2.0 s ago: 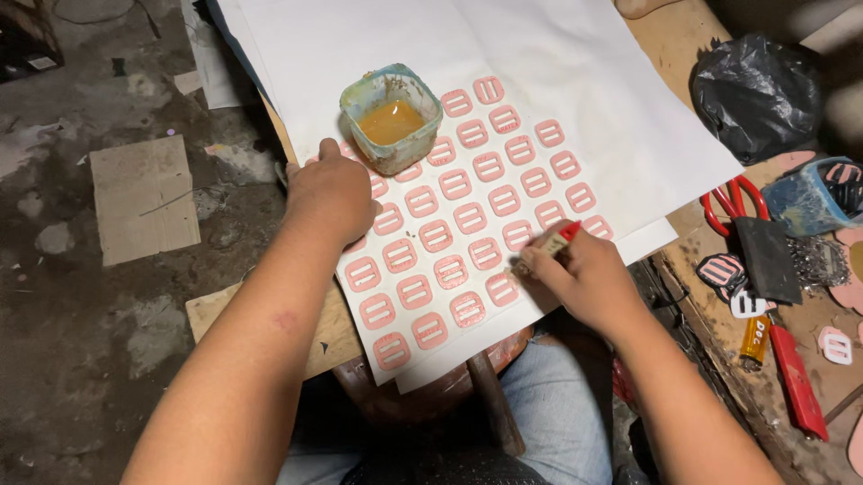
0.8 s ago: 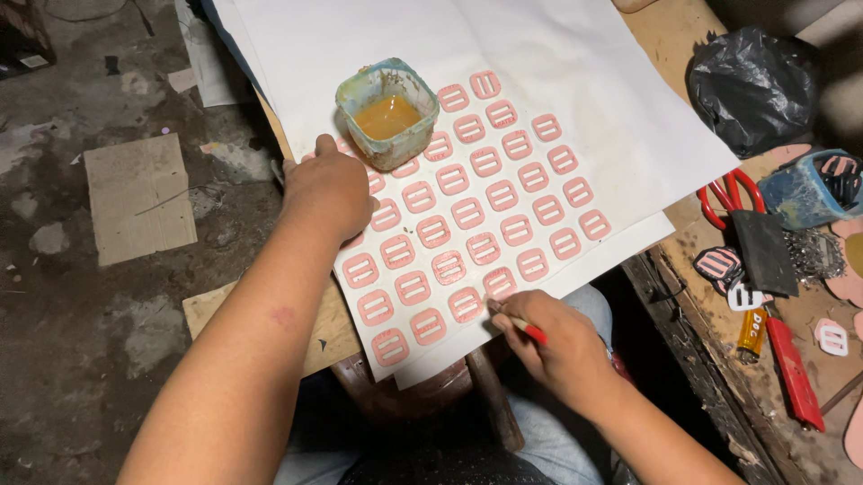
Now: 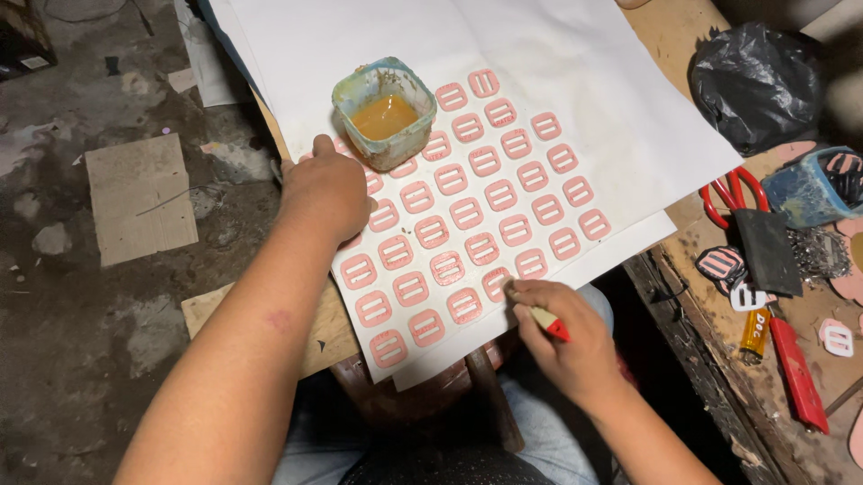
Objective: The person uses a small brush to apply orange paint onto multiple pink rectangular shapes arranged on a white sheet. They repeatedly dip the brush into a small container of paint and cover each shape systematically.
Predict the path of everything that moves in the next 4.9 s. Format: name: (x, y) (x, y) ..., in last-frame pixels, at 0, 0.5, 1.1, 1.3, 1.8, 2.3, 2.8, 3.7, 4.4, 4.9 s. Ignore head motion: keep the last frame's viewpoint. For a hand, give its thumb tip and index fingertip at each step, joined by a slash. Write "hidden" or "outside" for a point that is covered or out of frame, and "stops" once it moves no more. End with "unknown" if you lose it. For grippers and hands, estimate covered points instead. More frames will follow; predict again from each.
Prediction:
small brush with red-tipped wooden handle: (538, 313) (530, 266) (492, 254) (470, 259) (467, 268) (459, 302) (464, 291) (425, 339) (450, 348) (409, 352)
left hand: (369, 210)/(347, 189) (358, 207)/(336, 188) (312, 218)/(290, 195) (301, 219)/(279, 199) (274, 225)/(253, 204) (252, 240)/(228, 216) (269, 234)/(247, 209) (231, 236)/(207, 207) (256, 234)/(235, 211) (255, 233)/(233, 206)
right hand: (514, 317)/(522, 302) (508, 279)/(510, 270) (470, 256)/(483, 271) (450, 259)/(464, 271) (445, 268)/(466, 274) (430, 301)/(441, 301) (435, 296)/(445, 291) (399, 335)/(413, 327) (420, 341)/(428, 334) (389, 354)/(397, 342)

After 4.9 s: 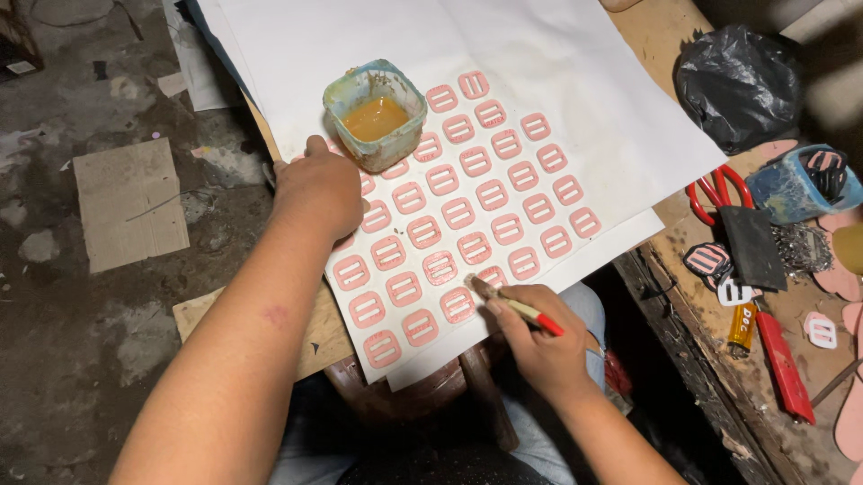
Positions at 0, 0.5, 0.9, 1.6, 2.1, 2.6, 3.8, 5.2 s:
small brush with red-tipped wooden handle: (515, 306) (562, 263) (537, 133) outside (305, 124) (293, 60) (262, 118) (304, 174)
left hand: (362, 210)/(339, 187) (386, 206)/(363, 185) (368, 184)/(347, 162) (148, 138)/(133, 116) (158, 167)/(142, 142) (165, 153)/(150, 129) (123, 164)/(106, 143) (152, 153)/(134, 127)
right hand: (497, 308)/(504, 298) (543, 266)/(547, 259) (517, 140)/(513, 134) outside/(250, 0) (286, 128)/(307, 136) (261, 57)/(312, 68) (241, 116)/(265, 123) (297, 191)/(282, 186)

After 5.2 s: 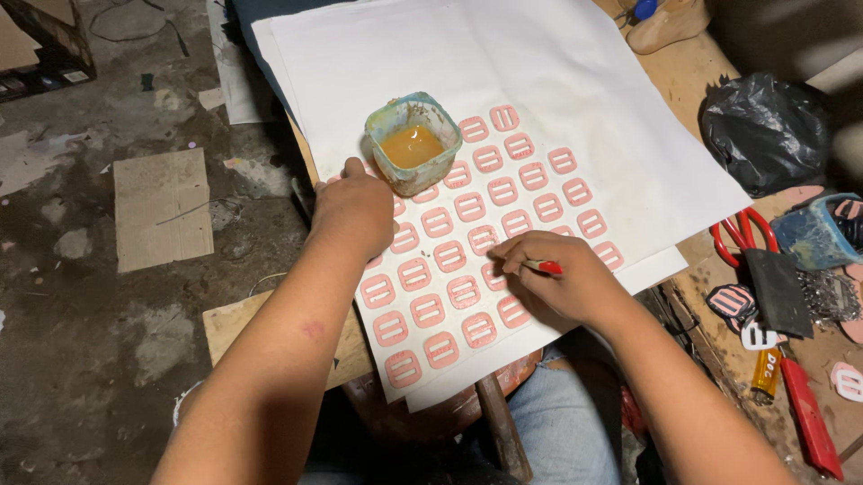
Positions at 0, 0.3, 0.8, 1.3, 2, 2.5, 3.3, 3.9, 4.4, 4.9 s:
small brush with red-tipped wooden handle: (529, 263) (573, 258) (545, 240) (495, 195) (469, 200) (510, 208) (503, 203) (562, 211) (535, 217) (542, 218)
left hand: (390, 231)/(371, 207) (422, 244)/(400, 223) (424, 226)/(402, 202) (368, 216)/(347, 197) (376, 218)/(357, 197) (394, 236)/(375, 214) (379, 231)/(359, 206) (402, 225)/(379, 199) (392, 228)/(371, 203) (400, 219)/(381, 194)
right hand: (520, 274)/(510, 270) (558, 269)/(548, 267) (525, 249)/(528, 251) (473, 203)/(490, 204) (456, 209)/(474, 208) (492, 210)/(500, 216) (485, 212)/(501, 214) (547, 209)/(552, 204) (521, 213)/(520, 219) (521, 217)/(530, 222)

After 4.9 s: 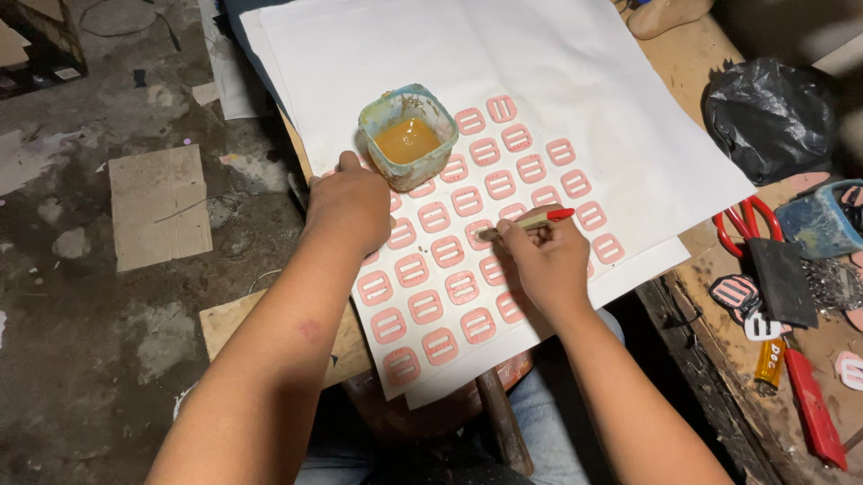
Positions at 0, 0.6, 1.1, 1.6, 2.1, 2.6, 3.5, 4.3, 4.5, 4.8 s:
small brush with red-tipped wooden handle: (526, 224) (512, 189) (499, 237) (484, 266) (557, 361) (564, 289) (660, 269) (651, 325) (637, 307) (635, 290)
left hand: (387, 227)/(367, 202) (398, 230)/(380, 209) (359, 239)/(341, 215) (362, 260)/(345, 236) (387, 300)/(346, 255) (319, 356)/(270, 342) (388, 361)/(376, 351) (406, 350)/(393, 343) stops
right hand: (505, 224)/(514, 228) (496, 197)/(508, 193) (479, 241)/(494, 244) (461, 264)/(468, 273) (558, 347)/(544, 355) (556, 288)/(551, 268) (661, 252)/(651, 256) (628, 328)/(635, 323) (620, 315)/(629, 308) (621, 301)/(631, 289)

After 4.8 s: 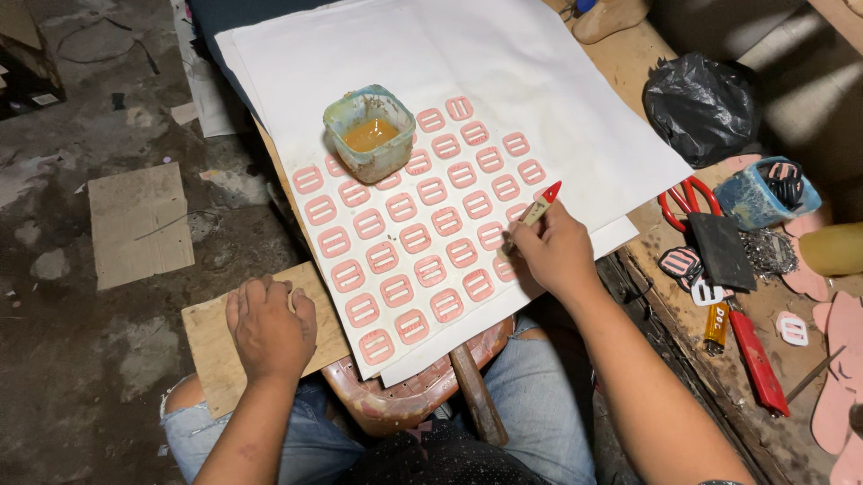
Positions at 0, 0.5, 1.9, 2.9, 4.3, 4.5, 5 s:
small brush with red-tipped wooden handle: (531, 216) (563, 232) (584, 239) (580, 248) (544, 242) (543, 248) (557, 238)
left hand: (299, 293)/(288, 288) (300, 290)/(286, 286) (310, 288)/(298, 283) stops
right hand: (516, 227)/(530, 217) (544, 240)/(555, 236) (562, 244)/(559, 237) (559, 243)/(560, 247) (516, 240)/(522, 247) (519, 248)/(525, 251) (535, 237)/(545, 234)

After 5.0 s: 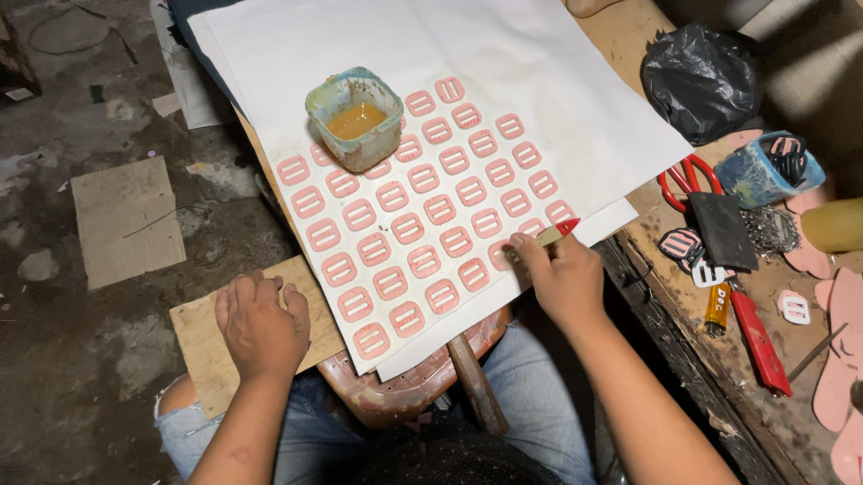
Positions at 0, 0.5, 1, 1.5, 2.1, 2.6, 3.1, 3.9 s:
small brush with red-tipped wooden handle: (542, 238) (550, 256) (563, 248) (573, 282) (542, 301) (562, 268) (449, 100) (566, 162)
left hand: (291, 290)/(279, 284) (294, 290)/(279, 278) (353, 343)/(332, 320) (367, 350)/(360, 336) (369, 359)/(365, 344) (317, 326)/(310, 311) (322, 273)/(314, 260) (343, 266)/(332, 254)
right hand: (520, 238)/(530, 234) (525, 262)/(528, 258) (543, 247)/(549, 244) (552, 280)/(557, 282) (517, 298)/(527, 306) (542, 266)/(546, 263) (443, 109)/(440, 96) (554, 159)/(554, 165)

